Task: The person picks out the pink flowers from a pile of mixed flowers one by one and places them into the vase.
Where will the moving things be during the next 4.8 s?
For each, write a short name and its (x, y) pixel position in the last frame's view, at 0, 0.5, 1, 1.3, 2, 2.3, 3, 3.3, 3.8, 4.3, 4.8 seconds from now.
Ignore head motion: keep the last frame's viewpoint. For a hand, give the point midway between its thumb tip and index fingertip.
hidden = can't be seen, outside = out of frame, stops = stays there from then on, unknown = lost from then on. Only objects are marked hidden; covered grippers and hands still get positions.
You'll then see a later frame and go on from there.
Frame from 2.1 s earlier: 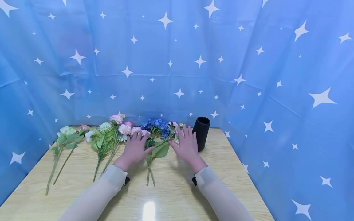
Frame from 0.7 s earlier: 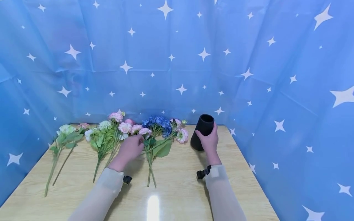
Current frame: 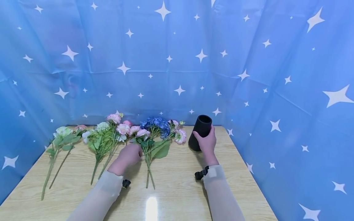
pink flower stem with green bud: (167, 139) (167, 139) (167, 139) (167, 140) (167, 127) (164, 116) (155, 109) (153, 107) (155, 107) (162, 109) (170, 113)
black vase: (200, 133) (200, 133) (201, 133) (201, 134) (201, 134) (201, 136) (199, 138) (198, 139) (191, 140) stops
left hand: (141, 157) (144, 158) (144, 163) (148, 165) (157, 158) (158, 153) (157, 146) (156, 144) (160, 145) (166, 150) (170, 154)
right hand: (206, 127) (206, 127) (207, 127) (207, 128) (207, 129) (207, 130) (206, 132) (210, 129) (222, 119) (198, 121) (180, 129)

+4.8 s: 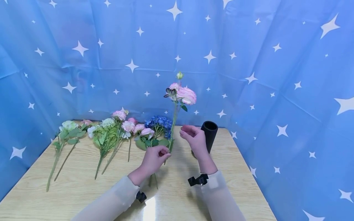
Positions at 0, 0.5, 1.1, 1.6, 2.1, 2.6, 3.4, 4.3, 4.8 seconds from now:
pink flower stem with green bud: (175, 113) (181, 115) (183, 116) (185, 116) (196, 113) (229, 108) (273, 114) (265, 111) (252, 108)
left hand: (174, 154) (177, 158) (177, 160) (177, 160) (180, 159) (187, 148) (199, 142) (206, 141) (205, 142)
right hand: (185, 129) (181, 132) (182, 133) (183, 132) (193, 128) (217, 121) (245, 120) (244, 118) (236, 118)

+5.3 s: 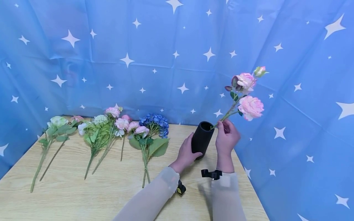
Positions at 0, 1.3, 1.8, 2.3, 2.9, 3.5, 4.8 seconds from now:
pink flower stem with green bud: (233, 107) (219, 112) (211, 111) stops
left hand: (202, 142) (202, 142) (202, 142) (202, 142) (202, 142) (200, 144) (183, 145)
right hand: (225, 120) (218, 122) (220, 123) (217, 122) (209, 127) stops

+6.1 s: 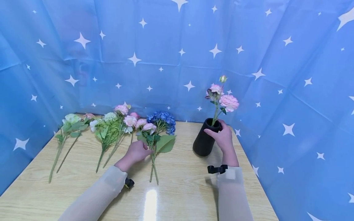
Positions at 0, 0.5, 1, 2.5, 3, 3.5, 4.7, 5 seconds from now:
pink flower stem with two large blooms: (150, 138) (150, 138) (151, 138) (150, 116) (157, 118) (166, 121) (173, 125) (174, 125)
left hand: (154, 153) (157, 162) (156, 166) (150, 142) (158, 144) (165, 151) (169, 155) (169, 156)
right hand: (215, 124) (215, 124) (215, 124) (236, 117) (200, 122) (174, 134) (172, 136) (172, 137)

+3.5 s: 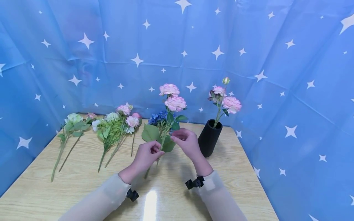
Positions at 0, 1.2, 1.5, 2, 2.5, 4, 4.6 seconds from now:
pink flower stem with two large blooms: (169, 122) (177, 125) (178, 125) (177, 126) (177, 126) (189, 118) (203, 115)
left hand: (167, 152) (171, 156) (171, 156) (172, 157) (172, 157) (180, 150) (182, 147)
right hand: (176, 135) (174, 136) (174, 137) (174, 136) (175, 135) (186, 128) (197, 124)

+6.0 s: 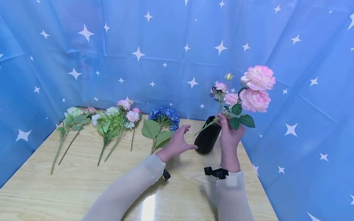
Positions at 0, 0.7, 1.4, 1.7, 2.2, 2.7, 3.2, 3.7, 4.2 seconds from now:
pink flower stem with two large blooms: (236, 109) (252, 111) (258, 112) (262, 114) (270, 116) (260, 114) (247, 113) (236, 111) (231, 110)
left hand: (199, 136) (207, 135) (210, 137) stops
right hand: (226, 112) (242, 111) (247, 112) (251, 113) (260, 115) (253, 113) (239, 113) (228, 116) (226, 118)

